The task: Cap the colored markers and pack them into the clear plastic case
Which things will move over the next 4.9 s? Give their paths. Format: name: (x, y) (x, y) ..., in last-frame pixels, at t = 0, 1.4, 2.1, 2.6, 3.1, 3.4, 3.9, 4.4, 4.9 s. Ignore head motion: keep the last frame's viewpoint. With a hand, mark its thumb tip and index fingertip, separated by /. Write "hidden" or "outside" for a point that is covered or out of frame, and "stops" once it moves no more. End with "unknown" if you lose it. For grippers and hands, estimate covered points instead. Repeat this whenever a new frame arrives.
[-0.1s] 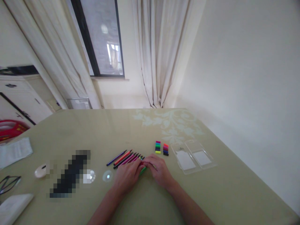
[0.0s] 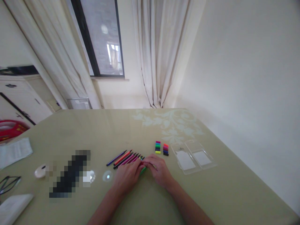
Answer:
red marker: (142, 162) (115, 151) (115, 151) (116, 151) (117, 152) (117, 152) stops
left hand: (141, 164)/(140, 167) (115, 152)/(116, 150) (116, 152)/(117, 150) (116, 152)/(117, 151) (117, 152)/(118, 150) (118, 152)/(119, 152) (122, 153)/(120, 153) stops
right hand: (144, 163)/(140, 163) (167, 158)/(165, 158) (168, 157)/(165, 157) (169, 155)/(166, 156) stops

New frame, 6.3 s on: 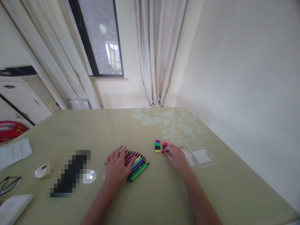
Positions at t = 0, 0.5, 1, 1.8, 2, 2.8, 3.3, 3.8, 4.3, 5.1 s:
bright green marker: (139, 173) (136, 164) (125, 158) (124, 157) (125, 156) (131, 161) (133, 162) (132, 157) (134, 160) (146, 177)
dark green marker: (137, 171) (136, 163) (125, 156) (124, 155) (125, 154) hidden hidden hidden hidden (121, 161)
dark purple marker: (137, 167) (136, 161) (124, 154) (124, 154) (124, 153) hidden hidden hidden hidden (121, 158)
yellow marker: (137, 161) (134, 157) (124, 152) (123, 152) (124, 151) hidden hidden (121, 154) stops
light blue marker: (137, 164) (135, 159) (124, 154) (123, 153) (124, 153) hidden hidden hidden (121, 156) (121, 156)
magenta marker: (132, 159) (133, 154) (122, 149) (122, 148) (123, 148) hidden hidden (118, 152) stops
red marker: (116, 154) (110, 156) (105, 151) (104, 150) (104, 149) (107, 147) stops
bunch of blue, orange, black and pink markers: (128, 155) (116, 157) (110, 151) (109, 150) (109, 149) (113, 149) stops
bright green marker cap: (157, 145) (157, 145) (157, 145) (157, 145) (157, 145) (157, 145) (151, 146) (148, 153) (145, 156) (155, 176)
left hand: (134, 157)/(127, 148) (139, 162)/(128, 147) (128, 156)/(117, 144) (127, 155)/(118, 144) (128, 154)/(120, 143) (132, 160)/(131, 160) (134, 161)/(135, 161) (133, 157)/(134, 156) (136, 160)/(136, 159) (147, 178)/(146, 176)
right hand: (166, 152)/(164, 153) (165, 151)/(163, 153) (179, 142)/(177, 141) (180, 143)/(180, 141) (165, 147)/(163, 145) (161, 147)/(158, 145) (153, 147)/(150, 146) (149, 155)/(146, 153) (145, 156)/(143, 155) (163, 144)/(160, 144)

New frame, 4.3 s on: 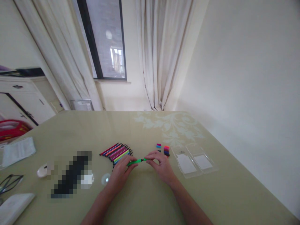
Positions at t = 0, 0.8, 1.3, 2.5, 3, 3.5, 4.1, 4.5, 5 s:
bright green marker: (135, 162) (146, 181) (149, 192) stops
dark green marker: hidden (122, 164) (115, 168) (135, 162) (139, 162) (142, 163) (145, 182) stops
dark purple marker: hidden (122, 161) (122, 161) (122, 161) (122, 161) (122, 161) (122, 161) (126, 158) (131, 159)
bright green marker cap: (146, 159) (155, 180) (161, 188) stops
dark green marker cap: (158, 151) (158, 151) (159, 150) (147, 156) (147, 159) (149, 158) (155, 181) stops
dark purple marker cap: (158, 153) (158, 153) (158, 153) hidden hidden hidden (158, 153) (153, 152) (147, 157)
left hand: (136, 163)/(136, 162) (147, 182)/(146, 180) (137, 165)/(137, 167) (137, 163)/(137, 162) (138, 164)/(138, 164) (141, 165)/(141, 166) (142, 171)/(141, 173) (126, 161)/(124, 160) (130, 160)/(129, 160)
right hand: (146, 159)/(144, 159) (164, 148)/(160, 147) (161, 150)/(160, 151) (152, 155)/(148, 154) (148, 158)/(147, 159) (151, 155)/(149, 156) (161, 153)/(159, 154) (156, 153)/(153, 153) (149, 157)/(146, 156)

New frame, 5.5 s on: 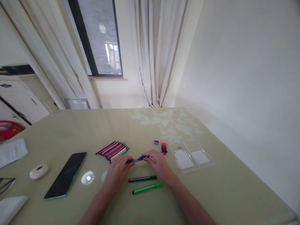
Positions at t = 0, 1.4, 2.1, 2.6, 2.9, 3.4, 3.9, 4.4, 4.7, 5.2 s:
dark purple marker: (136, 160) (135, 159) (140, 171) (139, 176) stops
yellow marker: (119, 154) (119, 154) (119, 154) (119, 154) (119, 154) (122, 154) (133, 155) (137, 157) (137, 157) (141, 172)
dark purple marker cap: (142, 157) (142, 156) (149, 169) (150, 173) stops
yellow marker cap: (156, 153) (156, 153) (156, 153) (154, 152) (151, 151) (148, 153) (147, 152) (146, 154) (146, 156) (152, 170)
left hand: (133, 162)/(133, 161) (133, 159)/(133, 159) (141, 170)/(142, 171) (120, 157)/(120, 156) (118, 156)/(119, 156) (117, 157)/(117, 158) (129, 158)/(128, 157) (131, 160)/(131, 160) (132, 159)/(132, 159) (133, 163)/(134, 166)
right hand: (143, 157)/(140, 156) (144, 155)/(143, 155) (158, 147)/(156, 148) (155, 151)/(154, 151) (152, 151)/(151, 151) (148, 154)/(147, 153) (148, 151)/(146, 151) (147, 154)/(145, 154) (146, 154)/(145, 156) (158, 147)/(155, 143)

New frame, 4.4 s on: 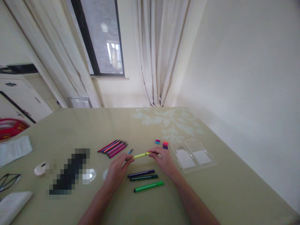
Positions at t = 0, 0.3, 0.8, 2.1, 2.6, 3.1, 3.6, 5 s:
yellow marker: (139, 156) (139, 156) (143, 171) stops
light blue marker: (130, 153) (130, 153) (130, 153) (140, 158) (140, 163) (140, 168) stops
magenta marker: (118, 151) (118, 151) (118, 151) (118, 151) (118, 151) (120, 149) (127, 153) (140, 161)
yellow marker cap: (148, 153) (147, 155) (153, 169) stops
light blue marker cap: (158, 142) (158, 142) (156, 145) (146, 156) (147, 164) (149, 167) stops
magenta marker cap: (158, 141) (158, 141) (158, 141) (158, 141) (157, 144) (157, 148) (149, 152) (146, 162)
left hand: (133, 159)/(133, 159) (133, 158)/(134, 158) (135, 162)/(135, 164) (136, 160)/(137, 158) (138, 163)/(140, 162) (118, 154)/(118, 150) (124, 154)/(125, 153) (136, 159)/(137, 160)
right hand: (148, 153)/(146, 153) (148, 153)/(146, 155) (159, 147)/(156, 143) (146, 154)/(143, 156) (157, 146)/(154, 138) (157, 147)/(155, 147) (148, 153)/(146, 153) (159, 145)/(156, 145)

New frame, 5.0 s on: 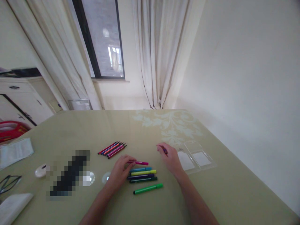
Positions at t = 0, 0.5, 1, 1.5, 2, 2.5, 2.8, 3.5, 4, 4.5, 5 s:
red marker: (107, 148) (107, 148) (109, 147) (109, 148) (107, 148) (134, 152) (136, 153) (140, 157) (139, 158) (141, 164) (139, 164)
red marker cap: hidden (163, 155) (162, 155) (158, 153) (153, 154) (153, 149) (151, 151) (148, 157) (147, 157) (148, 162) (148, 162)
left hand: (135, 161)/(137, 162) (115, 154)/(115, 149) (107, 153)/(108, 149) (102, 152)/(102, 150) (103, 150)/(104, 149) (126, 153)/(127, 150) (128, 155)/(129, 152) (132, 158)/(132, 156) (132, 158)/(133, 158) (134, 161)/(136, 163) (112, 152)/(115, 152)
right hand: (159, 147)/(156, 148) (164, 154)/(165, 156) (162, 156)/(161, 157) (158, 155)/(157, 155) (152, 156)/(152, 156) (153, 151)/(152, 149) (151, 152)/(150, 151) (149, 155)/(148, 156) (166, 144)/(163, 142) (166, 150)/(166, 152) (162, 152)/(161, 154)

